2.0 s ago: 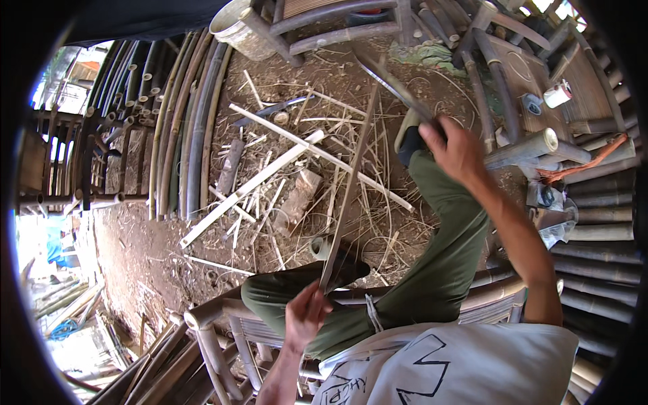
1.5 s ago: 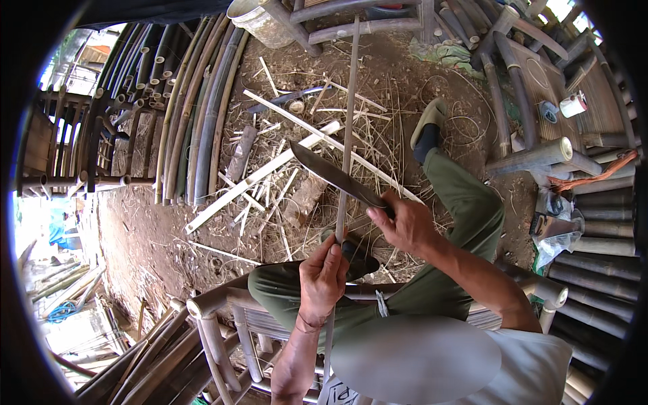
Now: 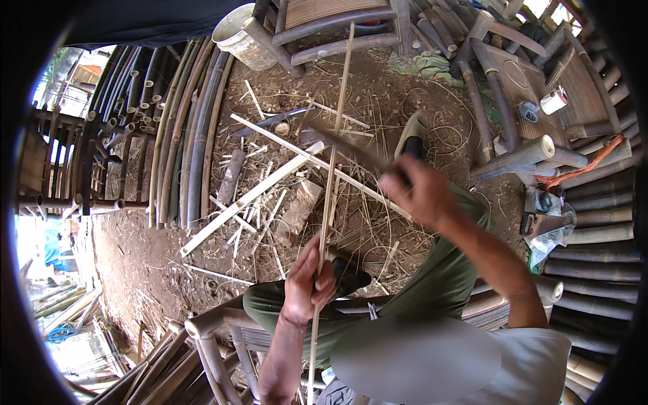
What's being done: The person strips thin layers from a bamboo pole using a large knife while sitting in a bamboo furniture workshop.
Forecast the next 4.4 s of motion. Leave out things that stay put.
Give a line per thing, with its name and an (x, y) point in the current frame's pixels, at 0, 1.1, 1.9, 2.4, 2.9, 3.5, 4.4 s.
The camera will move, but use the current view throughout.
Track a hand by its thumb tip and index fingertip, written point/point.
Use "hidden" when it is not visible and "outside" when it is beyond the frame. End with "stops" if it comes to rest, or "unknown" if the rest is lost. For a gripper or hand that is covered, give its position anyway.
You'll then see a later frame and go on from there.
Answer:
large knife with wooden handle: (370, 162) (419, 100) (339, 195) (434, 87) (321, 175) (376, 174) (313, 253)
thin bamboo strip: (328, 202) (375, 215) (334, 218) (375, 223) (308, 165) (322, 239) (305, 194)
left hand: (309, 250)/(328, 233) (322, 326)/(342, 310) (328, 273)/(336, 258) (315, 344)/(322, 328) unknown
right hand: (382, 184)/(395, 181) (430, 127)/(440, 124) (352, 218)/(372, 207) (445, 104)/(450, 112) (312, 204)/(310, 205) (350, 183)/(353, 188) (330, 266)/(348, 248)

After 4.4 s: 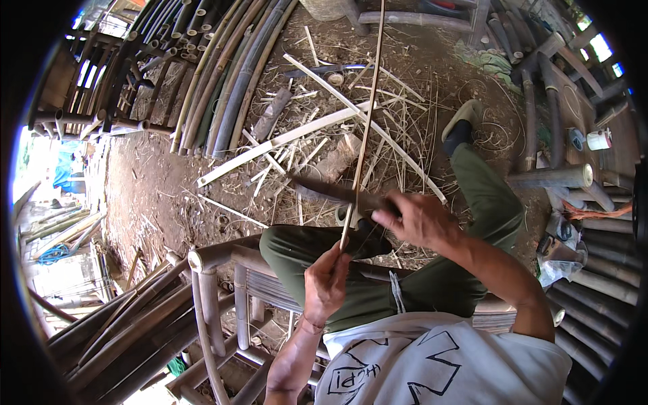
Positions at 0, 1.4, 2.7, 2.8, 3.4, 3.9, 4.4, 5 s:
large knife with wooden handle: (359, 199) (517, 62) (399, 135) (382, 179) (497, 71) (568, 70) (356, 204) (370, 186)
thin bamboo strip: (366, 137) (409, 179) (371, 181) (368, 180) (410, 178) (400, 152) (365, 164) (376, 175)
left hand: (345, 258)/(344, 243) (306, 322)/(306, 321) (341, 266)/(346, 242) (338, 271)/(342, 248) (303, 337)/(311, 318) (303, 334)/(308, 321) (339, 225)/(354, 204) (339, 273)/(351, 249)
right hand: (376, 216)/(394, 204) (513, 70)/(512, 81) (406, 155)/(414, 165) (401, 181)/(413, 183) (502, 83)/(507, 93) (561, 66)/(550, 89) (369, 215)/(388, 197) (392, 194)/(408, 183)

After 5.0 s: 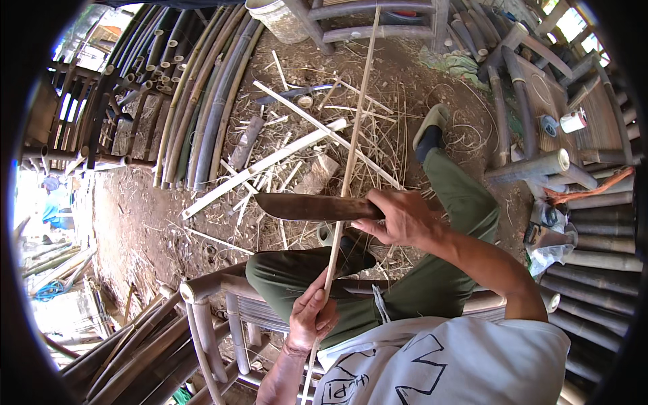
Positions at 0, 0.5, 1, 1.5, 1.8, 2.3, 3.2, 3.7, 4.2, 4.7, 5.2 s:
large knife with wooden handle: (339, 209) (393, 134) (496, 64) (368, 135) (326, 232) (338, 157) (320, 59) (296, 147) (263, 166) (261, 170) (316, 356)
thin bamboo strip: (344, 197) (357, 207) (381, 214) (349, 212) (313, 205) (322, 197) (307, 199) (173, 299) (308, 362) (320, 345) (372, 324)
left hand: (318, 293)/(329, 269) (306, 340)/(319, 319) (301, 369)/(320, 356) (330, 303)/(341, 289) (315, 248)/(320, 232) (315, 300)/(316, 280) (301, 294)/(305, 284) (232, 357)/(246, 354) (380, 388)/(397, 385) (368, 361)/(381, 356) (443, 340)/(452, 350)
right hand: (360, 213)/(377, 200) (406, 150)/(421, 148) (485, 72)/(484, 91) (351, 153)/(354, 158) (338, 240)/(356, 223) (352, 172)/(371, 167) (298, 60)/(302, 68) (292, 149)/(292, 140) (270, 171)/(268, 159) (268, 174)/(263, 163) (302, 342)/(303, 354)

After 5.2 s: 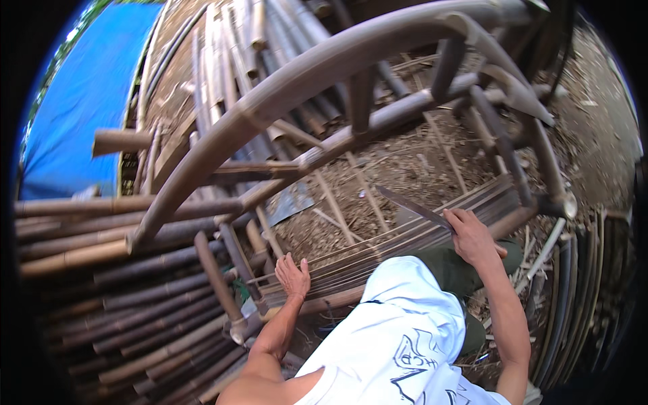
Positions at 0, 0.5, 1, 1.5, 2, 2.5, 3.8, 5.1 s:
large knife with wooden handle: (435, 218) (403, 211) (403, 213) (403, 209) (402, 205) (412, 198) (513, 190) (534, 240)
thin bamboo strip: (385, 236) (374, 253) (376, 252) (377, 252) (378, 252) (380, 248) (405, 237) (387, 240)
left hand: (308, 261)/(290, 253) (296, 278)/(279, 277) (299, 280)/(283, 282) (300, 281)/(283, 282) (299, 278)/(282, 281) (306, 262)/(292, 256) (446, 194)/(431, 173) (386, 240)/(382, 243)
right hand: (457, 233)/(450, 215) (416, 224)/(412, 217) (417, 226)/(414, 219) (417, 221)/(415, 217) (416, 219)/(413, 213) (424, 210)/(423, 198) (526, 211)/(522, 198) (530, 258)/(535, 240)

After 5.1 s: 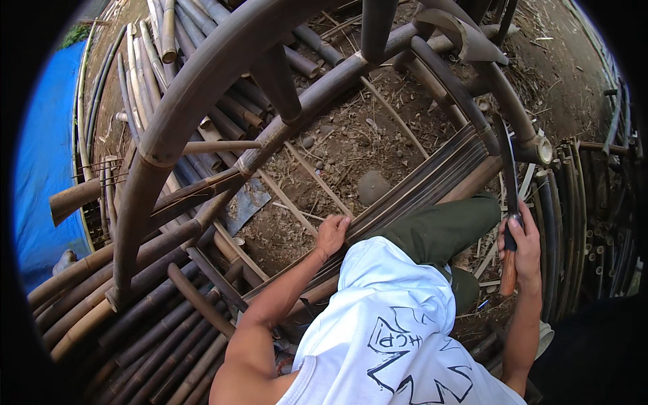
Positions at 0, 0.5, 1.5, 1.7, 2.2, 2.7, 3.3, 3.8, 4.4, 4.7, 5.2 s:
large knife with wooden handle: (510, 197) (468, 121) (500, 342) (453, 367) (399, 393) (414, 386) (528, 354) (552, 357) (510, 389) (550, 381) (555, 378)
wider bamboo strip with dark outer skin: (490, 255) (490, 255) (490, 255) (490, 255) (453, 270) (460, 269) (541, 321) hidden (592, 332) (573, 325) (569, 320)
left hand: (349, 221)/(346, 224) (350, 219)/(347, 226) (534, 313)/(529, 311) (550, 364)/(536, 373) (452, 293)/(454, 279) (453, 293)/(452, 293) (553, 296)/(560, 295) unknown
right hand: (509, 219)/(511, 197) (491, 152)/(480, 136) (495, 337)/(495, 336) (449, 362)/(447, 360) (396, 386)/(389, 382) (414, 378)/(410, 373) (527, 343)/(531, 340) (553, 348)/(555, 344) (497, 387)/(505, 382) (525, 389)/(533, 383) (530, 385)/(534, 382)

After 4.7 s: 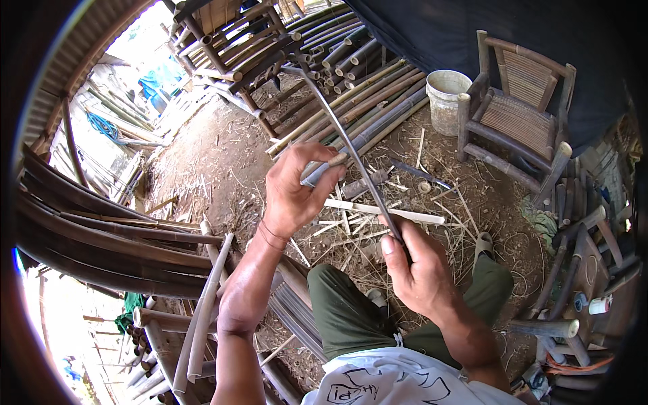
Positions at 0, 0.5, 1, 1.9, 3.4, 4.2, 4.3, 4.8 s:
large knife with wooden handle: (370, 187) (354, 196) (355, 192) (379, 159) (386, 155) (371, 222) (365, 219) (398, 208)
wider bamboo strip with dark outer skin: (334, 167) (336, 176) (332, 178) (345, 145) (343, 134) (331, 148) (323, 145) (380, 147)
left hand: (340, 170)/(328, 154) (339, 179)/(333, 164) (338, 177)/(329, 161) (509, 68)/(462, 24) (340, 26)/(331, 31) (319, 105)/(308, 100) (326, 118)/(315, 108) (396, 143)/(388, 149)
right hand: (387, 241)/(384, 219) (367, 250)/(375, 229) (371, 240)/(371, 226) (379, 179)/(385, 190) (384, 185)/(397, 190) (366, 226)/(373, 229) (363, 225)/(371, 228) (403, 217)/(406, 221)

